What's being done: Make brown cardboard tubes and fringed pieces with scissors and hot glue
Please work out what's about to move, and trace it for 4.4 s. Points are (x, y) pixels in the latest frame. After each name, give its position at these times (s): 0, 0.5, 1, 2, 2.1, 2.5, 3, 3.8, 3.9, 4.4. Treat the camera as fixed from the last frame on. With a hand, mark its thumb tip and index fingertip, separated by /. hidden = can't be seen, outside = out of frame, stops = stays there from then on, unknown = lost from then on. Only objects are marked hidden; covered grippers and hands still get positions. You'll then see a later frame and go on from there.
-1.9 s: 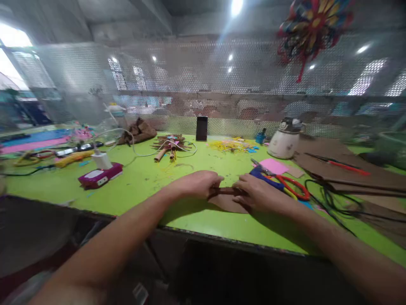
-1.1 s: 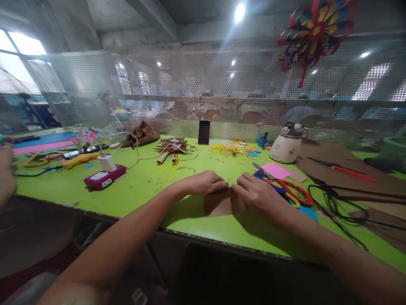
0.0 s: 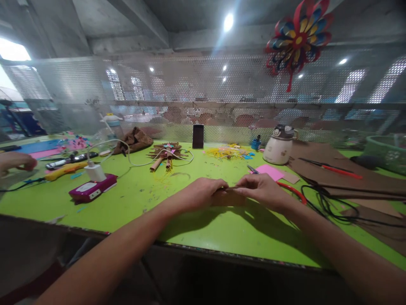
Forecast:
brown cardboard piece: (228, 197) (227, 199) (228, 200) (230, 194) (232, 193) (243, 204) (232, 211) (226, 210) stops
left hand: (224, 194)/(227, 192) (223, 197)/(227, 194) (224, 195)/(221, 197) (221, 190)/(217, 195) (222, 190)/(219, 195) (229, 210)/(229, 221) (227, 190)/(228, 192) (226, 202)/(220, 207) (225, 201)/(219, 205) (215, 199)/(221, 200)
right hand: (236, 191)/(236, 192) (234, 194)/(231, 194) (235, 194)/(233, 198) (250, 173)/(241, 179) (247, 178)/(237, 173) (241, 213)/(232, 205) (232, 201)/(231, 206) (228, 201)/(226, 202) stops

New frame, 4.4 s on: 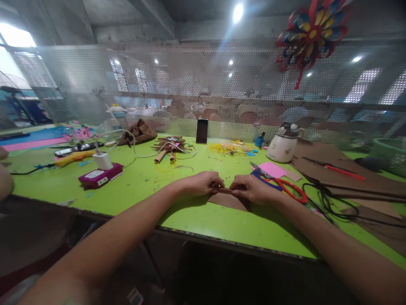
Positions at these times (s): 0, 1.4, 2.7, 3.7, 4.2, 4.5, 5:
brown cardboard piece: (227, 199) (228, 198) (231, 197) (228, 199) (221, 195) (224, 190) (232, 186)
left hand: (217, 191)/(223, 193) (222, 192)/(223, 193) (212, 193)/(221, 195) (219, 194)/(220, 194) (229, 184)/(221, 194) (229, 183)/(224, 190) (229, 185)/(230, 186)
right hand: (232, 193)/(230, 194) (238, 195)/(238, 199) (252, 197)/(246, 200) (244, 198)/(243, 203) (239, 187)/(238, 192) (239, 184)/(233, 181) (237, 182)/(236, 186)

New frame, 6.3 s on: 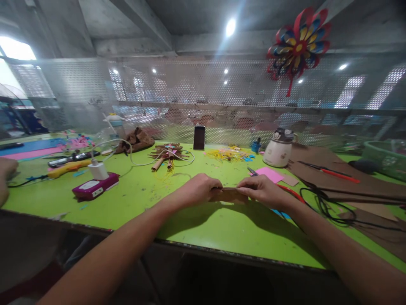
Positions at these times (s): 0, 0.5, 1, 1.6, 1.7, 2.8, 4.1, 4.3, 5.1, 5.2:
brown cardboard piece: (230, 194) (230, 188) (238, 193) (235, 198) (233, 204) (228, 207) stops
left hand: (218, 193)/(222, 193) (224, 188)/(222, 194) (232, 199)/(239, 209) (226, 184)/(231, 185) (222, 171)/(227, 171) (227, 202)/(226, 202) (225, 204)/(225, 203) (220, 204)/(221, 207) (209, 206)/(221, 205) (216, 205)/(217, 206)
right hand: (238, 191)/(237, 197) (246, 174)/(242, 184) (239, 202)/(234, 199) (234, 198)/(233, 195) (233, 198)/(235, 199) (229, 202)/(229, 204) (229, 204)/(230, 206) (233, 204)/(232, 206) (244, 206)/(240, 209) (240, 206)/(237, 208)

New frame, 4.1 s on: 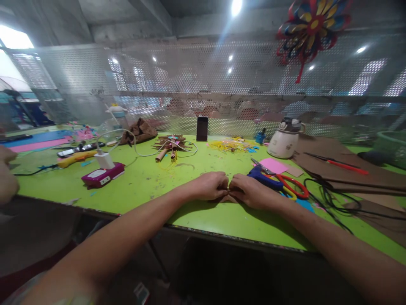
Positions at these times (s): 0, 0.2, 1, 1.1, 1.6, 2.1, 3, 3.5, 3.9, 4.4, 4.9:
brown cardboard piece: (228, 197) (227, 196) (228, 195) (228, 196) (229, 194) (228, 195) (223, 192) (225, 189) (230, 182) (231, 183) (231, 188)
left hand: (227, 193)/(227, 192) (223, 192)/(223, 195) (211, 194)/(223, 193) (218, 193)/(219, 194) (222, 193)/(222, 193) (207, 192)/(220, 195) (228, 181)/(220, 190) (233, 183)/(229, 191) (232, 186)/(233, 185) (230, 184)/(230, 185) (233, 187)/(230, 192)
right hand: (232, 192)/(232, 195) (235, 192)/(234, 194) (246, 194)/(242, 197) (242, 194)/(239, 197) (236, 193)/(236, 197) (249, 193)/(244, 198) (243, 186)/(239, 190) (241, 181)/(231, 178) (237, 176)/(235, 180) (238, 178)/(241, 187) (234, 187)/(235, 194)

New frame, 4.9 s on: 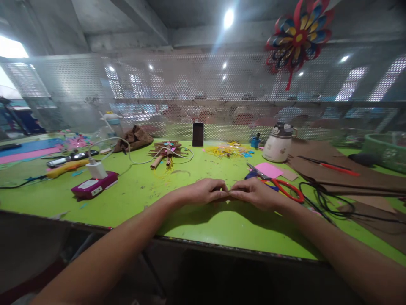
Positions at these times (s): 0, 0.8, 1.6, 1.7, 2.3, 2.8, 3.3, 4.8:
brown cardboard piece: (227, 196) (228, 193) (230, 175) (234, 180) (236, 195) (229, 200) (228, 203) (231, 202)
left hand: (229, 195)/(227, 199) (224, 195)/(219, 200) (220, 177)/(212, 188) (223, 180)/(218, 191) (224, 186)/(228, 184) (224, 195)/(224, 196) (223, 200)/(225, 199) (229, 200)/(225, 203)
right hand: (231, 195)/(232, 201) (235, 192)/(237, 200) (247, 167)/(240, 174) (240, 187)/(230, 169) (234, 193)/(229, 194) (232, 198)/(232, 202) (229, 199)/(229, 202) (233, 202)/(235, 204)

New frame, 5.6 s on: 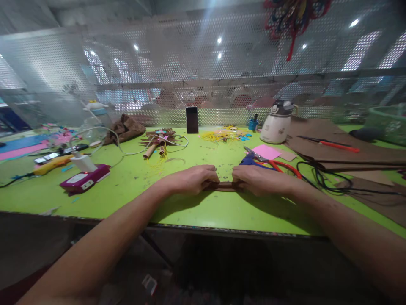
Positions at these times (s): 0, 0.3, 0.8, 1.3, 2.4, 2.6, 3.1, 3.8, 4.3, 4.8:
brown cardboard piece: (225, 186) (224, 186) (222, 186) (223, 186) (223, 185) (222, 185) (220, 187) (212, 185) (214, 172) (215, 178)
left hand: (210, 186)/(217, 189) (212, 187)/(213, 190) (213, 186)/(217, 188) (199, 187)/(210, 190) (206, 187)/(211, 190) (198, 188)/(213, 190) (197, 190)/(210, 190) (221, 175)/(222, 189) (221, 169)/(221, 175) (226, 174)/(229, 179)
right hand: (241, 185)/(240, 188) (237, 185)/(237, 189) (227, 185)/(229, 188) (241, 185)/(238, 190) (252, 187)/(236, 190) (252, 187)/(236, 190) (238, 190)/(234, 192) (235, 173)/(232, 181) (235, 165)/(228, 150) (226, 163)/(227, 167)

